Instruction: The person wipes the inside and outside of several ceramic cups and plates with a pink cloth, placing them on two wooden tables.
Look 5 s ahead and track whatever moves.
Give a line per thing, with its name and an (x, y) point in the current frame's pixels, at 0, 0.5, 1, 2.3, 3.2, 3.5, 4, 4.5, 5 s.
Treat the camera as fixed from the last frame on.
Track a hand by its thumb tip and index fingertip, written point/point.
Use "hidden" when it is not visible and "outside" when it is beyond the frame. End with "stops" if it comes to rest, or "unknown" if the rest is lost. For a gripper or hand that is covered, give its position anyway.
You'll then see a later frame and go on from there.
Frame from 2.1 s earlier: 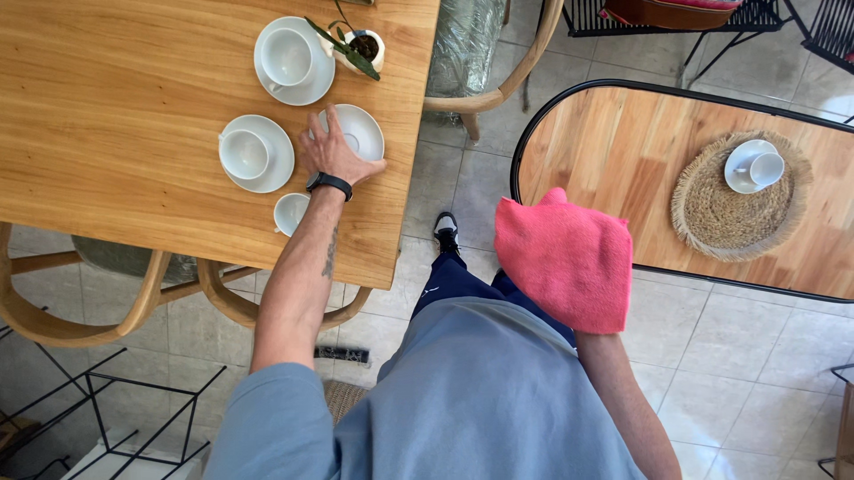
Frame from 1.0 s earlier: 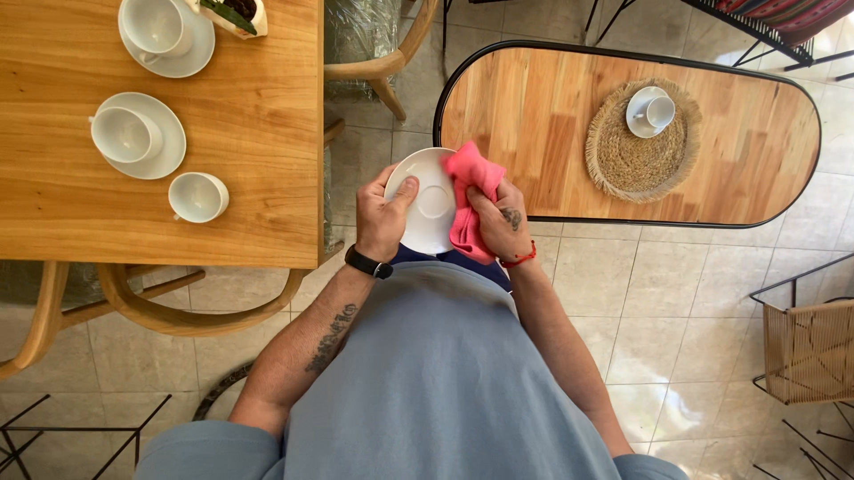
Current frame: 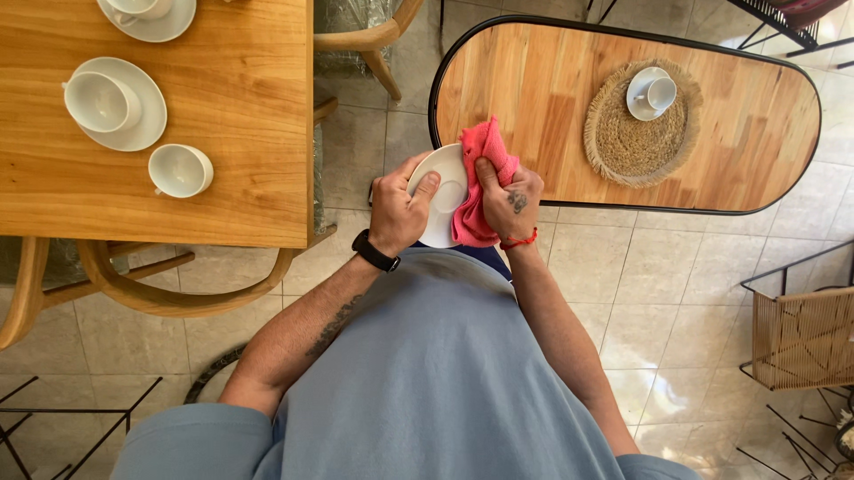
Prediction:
white ceramic saucer: (444, 196) (439, 170) (449, 171) (430, 153) (457, 178) (471, 167) (476, 178) (502, 159) (485, 188)
pink cloth: (480, 180) (517, 188) (521, 163) (462, 174) (493, 163) (492, 193) (504, 169) (476, 202) (529, 159)
left hand: (431, 172)/(438, 156) (415, 145)/(418, 135) (425, 142)/(432, 135) (411, 147)/(437, 104) (422, 135)/(473, 117) (431, 138)/(489, 116) (476, 137)/(536, 142) (450, 116)/(517, 108) (483, 145)/(520, 128)
right hand: (486, 166)/(483, 157) (543, 182)/(536, 162) (546, 187)/(532, 149) (445, 206)/(448, 196) (474, 192)/(474, 169) (488, 206)/(487, 186) (489, 198)/(484, 177) (469, 236)/(464, 224) (519, 178)/(519, 156)

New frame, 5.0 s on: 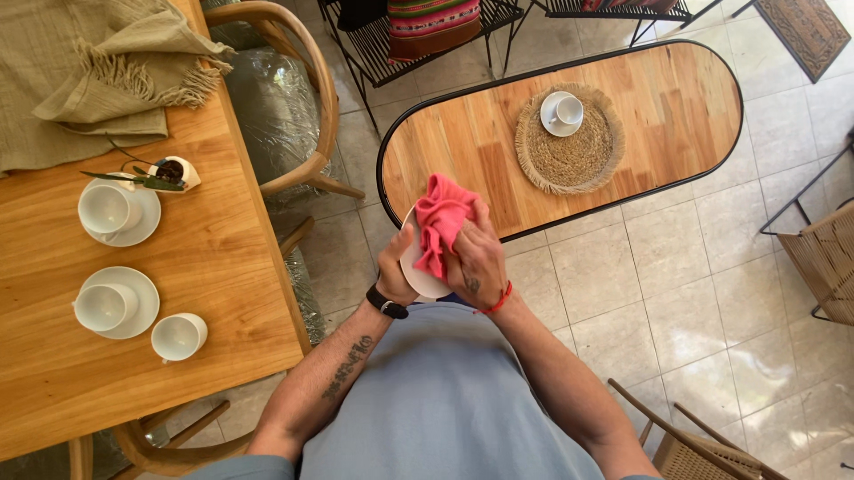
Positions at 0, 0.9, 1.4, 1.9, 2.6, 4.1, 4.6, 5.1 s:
white ceramic saucer: (427, 253) (444, 227) (451, 242) (436, 243) (415, 244) (446, 234) (439, 248) (432, 209)
pink cloth: (444, 220) (459, 246) (489, 250) (447, 230) (440, 216) (482, 221) (475, 244) (466, 261)
left hand: (408, 222)/(436, 196) (431, 208)/(439, 177) (461, 263)/(450, 241) (440, 255)/(448, 254) (448, 252)/(447, 242) (440, 218)/(465, 218) (458, 247)/(447, 236) (419, 195)/(404, 211)
right hand: (443, 238)/(435, 220) (441, 257)/(450, 270) (499, 211)/(494, 216) (420, 276)/(405, 240) (438, 254)/(430, 214) (456, 245)/(454, 217) (463, 210)/(465, 192) (438, 233)/(461, 212)

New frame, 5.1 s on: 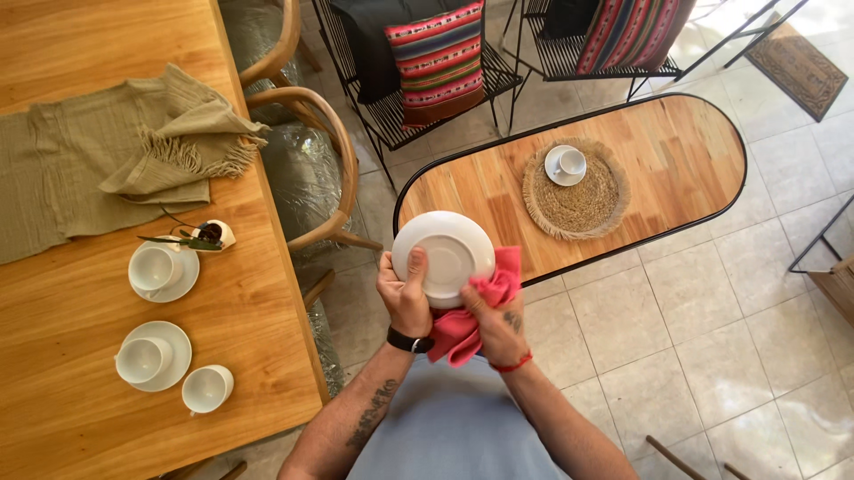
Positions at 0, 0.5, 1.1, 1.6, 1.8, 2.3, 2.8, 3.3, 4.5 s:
white ceramic saucer: (443, 259) (460, 260) (460, 293) (536, 227) (573, 212) (602, 216) (606, 197) (618, 184) (609, 190)
pink cloth: (478, 307) (509, 285) (492, 318) (530, 293) (574, 269) (636, 229) (642, 265) (599, 242) (574, 247)
left hand: (430, 246)/(417, 262) (467, 254)/(447, 243) (461, 291)/(442, 265) (480, 222)/(480, 229) (504, 218)/(512, 218) (562, 244)/(549, 234) (568, 228)/(553, 217) (582, 213)/(573, 203) (552, 191)/(549, 155)
right hand: (450, 281)/(471, 260) (474, 276)/(488, 269) (452, 320)/(470, 303) (510, 265)/(523, 257) (549, 247)/(557, 256) (628, 247)/(619, 244) (639, 238)/(641, 258) (601, 225)/(599, 232) (583, 233)/(582, 238)

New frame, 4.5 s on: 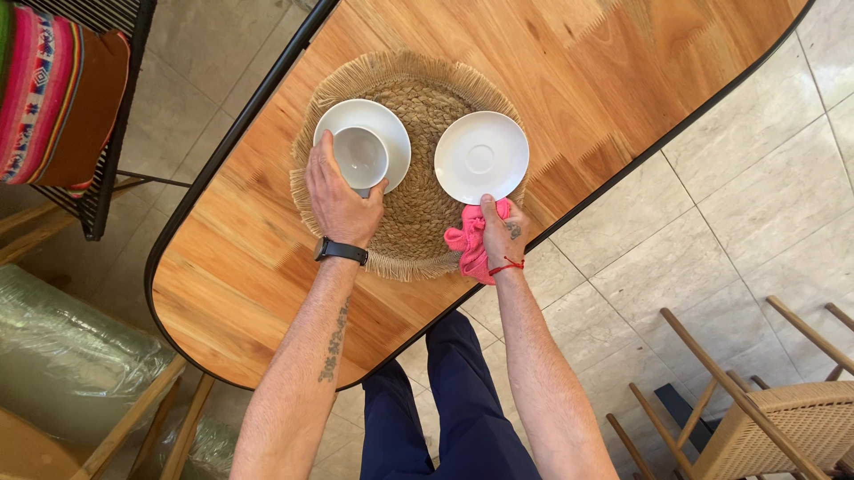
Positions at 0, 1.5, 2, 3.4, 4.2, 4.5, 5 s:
white ceramic saucer: (482, 157) (432, 257) stops
pink cloth: (475, 240) (387, 434) (333, 472) outside outside outside outside
left hand: (383, 182)/(326, 128) outside outside outside outside outside outside
right hand: (486, 198)/(487, 212) (393, 438)/(389, 432) (343, 472)/(333, 474) outside outside outside outside

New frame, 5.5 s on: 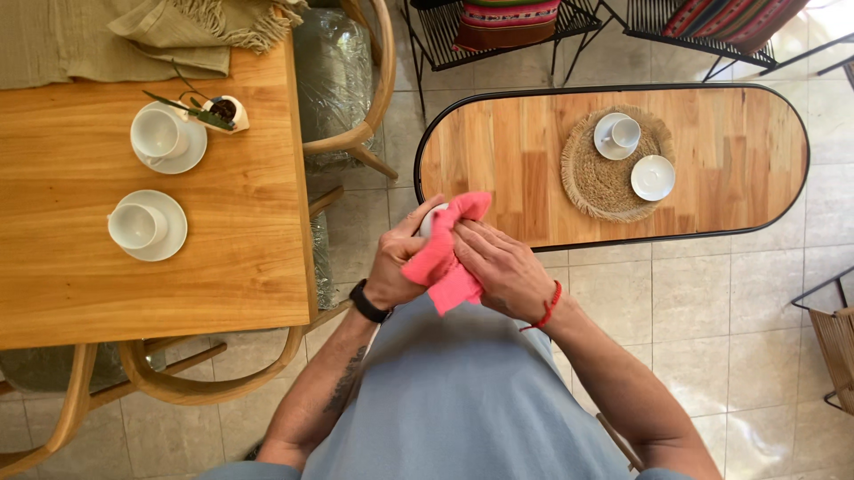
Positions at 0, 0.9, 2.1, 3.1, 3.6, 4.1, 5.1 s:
pink cloth: (447, 253) (471, 297) (535, 235) (502, 227) (525, 232) (489, 233) (577, 269)
white ceramic cup: (436, 227) (461, 253) (477, 260) (471, 256) (486, 223) (509, 229) (550, 239)
left hand: (456, 265)/(440, 262) (456, 283)/(426, 273) (470, 295)/(439, 277) (477, 287)/(442, 273) (491, 247)/(457, 245) (488, 219)/(470, 243) (589, 239)/(559, 249)
right hand: (458, 261)/(443, 244) (464, 289)/(465, 280) (479, 244)/(495, 241) (488, 240)/(495, 236) (477, 220)/(492, 214) (507, 239)/(502, 218) (586, 264)/(576, 251)

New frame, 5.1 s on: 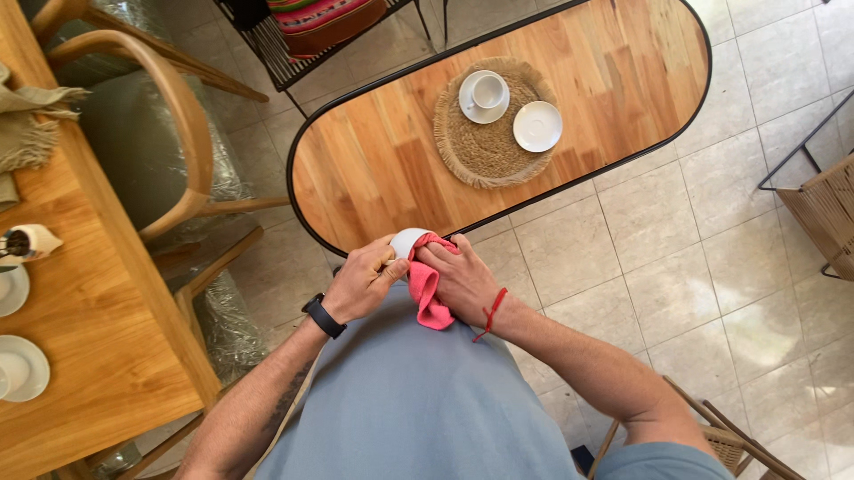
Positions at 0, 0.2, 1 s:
pink cloth: (427, 280) (459, 263) (526, 231)
white ceramic cup: (411, 247) (442, 224) (500, 192)
left hand: (409, 257)/(388, 275) (444, 240)/(420, 257) (489, 195)/(475, 207)
right hand: (433, 273)/(423, 261) (452, 260)/(443, 250) (524, 223)/(518, 191)

